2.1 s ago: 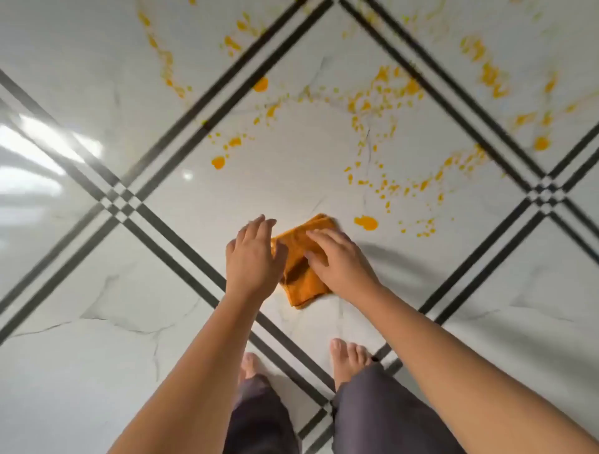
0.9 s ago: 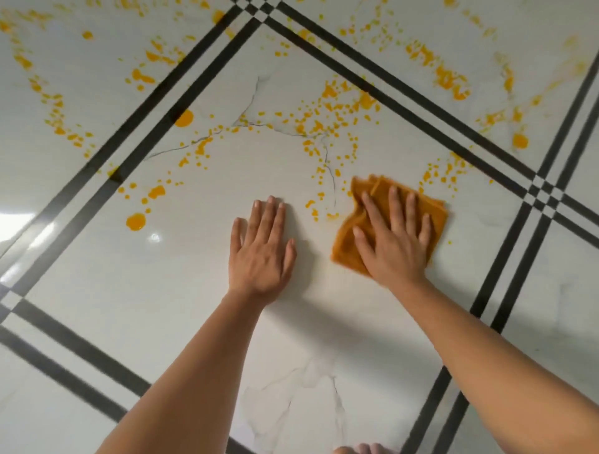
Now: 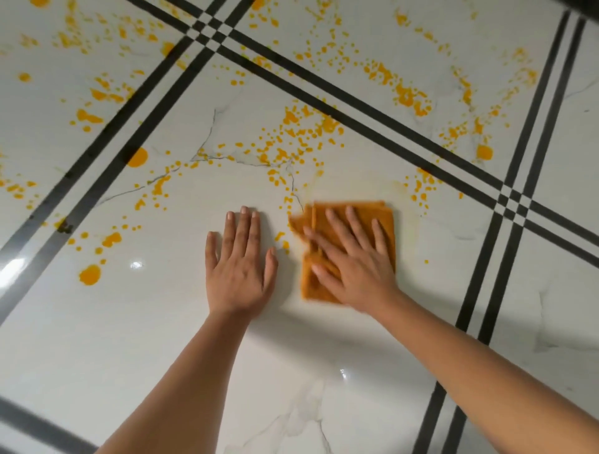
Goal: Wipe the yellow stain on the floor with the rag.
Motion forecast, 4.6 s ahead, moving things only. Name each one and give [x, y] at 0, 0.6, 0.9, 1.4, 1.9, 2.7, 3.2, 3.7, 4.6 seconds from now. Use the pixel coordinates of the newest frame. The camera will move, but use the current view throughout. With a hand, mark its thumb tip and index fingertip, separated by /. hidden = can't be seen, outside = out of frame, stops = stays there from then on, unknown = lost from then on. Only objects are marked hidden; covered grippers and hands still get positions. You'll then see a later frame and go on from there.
orange rag: [347, 252] [316, 206] [318, 215] [272, 213] [281, 213] [270, 181] [272, 200] [290, 218] [396, 210]
left hand: [269, 248]/[249, 215] [230, 260]/[209, 225] [232, 260]/[211, 224] [229, 260]/[201, 221] [240, 246]/[210, 209] [311, 185]/[294, 144] [317, 206]/[299, 164] [336, 222]/[315, 182] [437, 226]/[429, 184]
right hand: [315, 260]/[313, 222] [283, 213]/[283, 179] [287, 224]/[282, 188] [240, 223]/[233, 190] [277, 211]/[281, 177] [338, 209]/[347, 184] [337, 208]/[347, 183] [366, 219]/[377, 195] [464, 242]/[469, 222]

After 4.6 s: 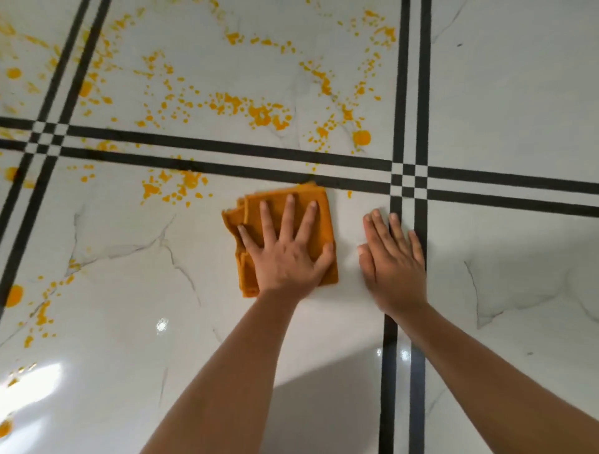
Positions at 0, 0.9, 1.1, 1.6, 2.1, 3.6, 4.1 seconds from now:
orange rag: [285, 239] [327, 189] [328, 184] [340, 143] [337, 131] [376, 62] [353, 98]
left hand: [331, 239]/[310, 197] [369, 205]/[369, 160] [369, 191]/[367, 151] [379, 148]/[378, 111] [377, 139]/[376, 104] [346, 103]/[322, 88] [311, 137]/[273, 127]
right hand: [364, 244]/[369, 217] [386, 196]/[402, 170] [398, 172]/[415, 148] [395, 174]/[414, 149] [393, 173]/[413, 151] [353, 56]/[346, 38] [332, 120]/[315, 95]

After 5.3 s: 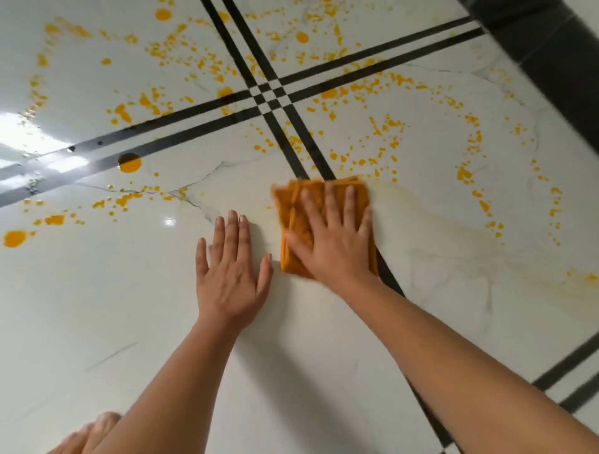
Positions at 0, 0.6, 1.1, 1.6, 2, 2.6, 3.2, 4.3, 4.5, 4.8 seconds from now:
orange rag: [327, 229] [284, 214] [311, 204] [347, 252] [471, 260] [565, 283] [598, 305] [478, 241] [476, 237] [489, 225]
left hand: [267, 254]/[239, 216] [243, 265]/[216, 232] [245, 267]/[216, 231] [308, 286]/[283, 238] [383, 284]/[362, 236] [503, 284]/[484, 229] [525, 285]/[509, 233] [439, 217]/[422, 180] [447, 211]/[429, 174] [437, 217]/[425, 182]
right hand: [290, 231]/[310, 188] [245, 220]/[255, 176] [273, 208]/[284, 167] [310, 266]/[309, 225] [435, 254]/[441, 221] [533, 274]/[538, 240] [565, 290]/[575, 259] [481, 218]/[484, 199] [441, 217]/[457, 190] [461, 202]/[481, 188]

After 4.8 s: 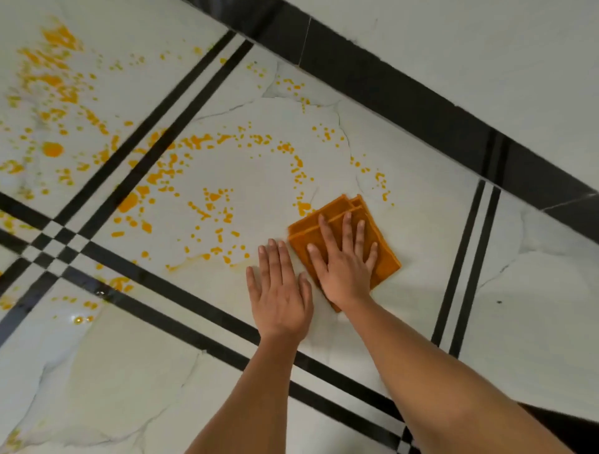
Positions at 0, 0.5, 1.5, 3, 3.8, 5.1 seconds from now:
orange rag: [343, 251] [328, 163] [361, 153] [312, 171] [266, 160] [256, 187]
left hand: [301, 273]/[275, 242] [284, 222]/[256, 202] [294, 173]/[256, 151] [271, 194]/[231, 182] [297, 150]/[260, 126] [292, 185]/[258, 157]
right hand: [312, 246]/[324, 214] [301, 174]/[295, 145] [340, 173]/[326, 146] [292, 169]/[285, 139] [340, 166]/[329, 142] [315, 175]/[304, 152]

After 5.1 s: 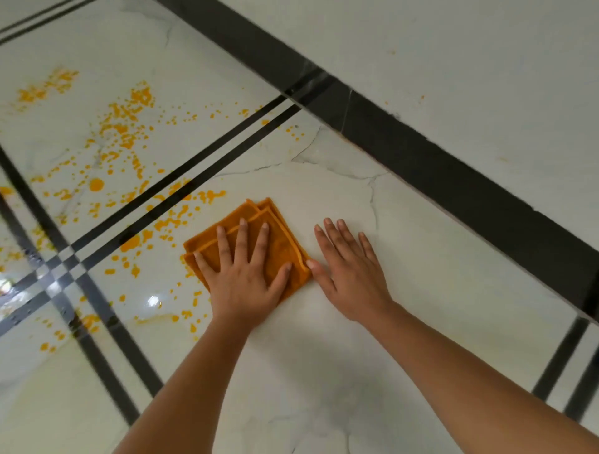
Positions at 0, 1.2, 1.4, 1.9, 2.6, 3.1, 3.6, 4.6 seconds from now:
orange rag: [249, 255] [152, 305] [144, 311] [65, 332] [110, 270] [154, 193] [187, 179] [266, 126]
left hand: [289, 262]/[264, 222] [196, 297]/[155, 264] [186, 307]/[153, 265] [105, 336]/[91, 282] [146, 261]/[117, 223] [193, 182]/[163, 154] [224, 175]/[199, 142] [306, 126]/[279, 96]
right hand: [311, 259]/[317, 226] [259, 283]/[269, 247] [244, 289]/[255, 246] [145, 308]/[166, 259] [209, 238]/[225, 203] [229, 209]/[261, 179] [217, 214]/[258, 178] [283, 186]/[311, 170]

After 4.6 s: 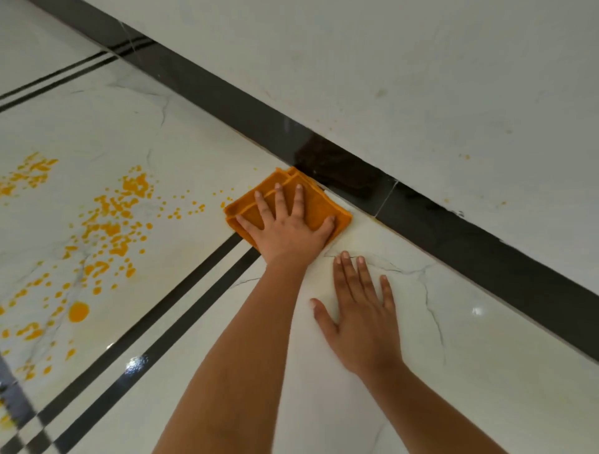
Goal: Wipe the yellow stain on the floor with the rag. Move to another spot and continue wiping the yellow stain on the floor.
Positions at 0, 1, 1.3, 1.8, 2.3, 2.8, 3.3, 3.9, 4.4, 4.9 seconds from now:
orange rag: [287, 216] [291, 214] [279, 256] [249, 381] hidden hidden hidden hidden hidden hidden
left hand: [336, 216]/[299, 181] [336, 217]/[307, 180] [324, 259]/[298, 219] [259, 365]/[254, 335] unknown
right hand: [318, 292]/[344, 263] [317, 293]/[341, 261] [314, 297]/[337, 252] [301, 365]/[304, 367] unknown

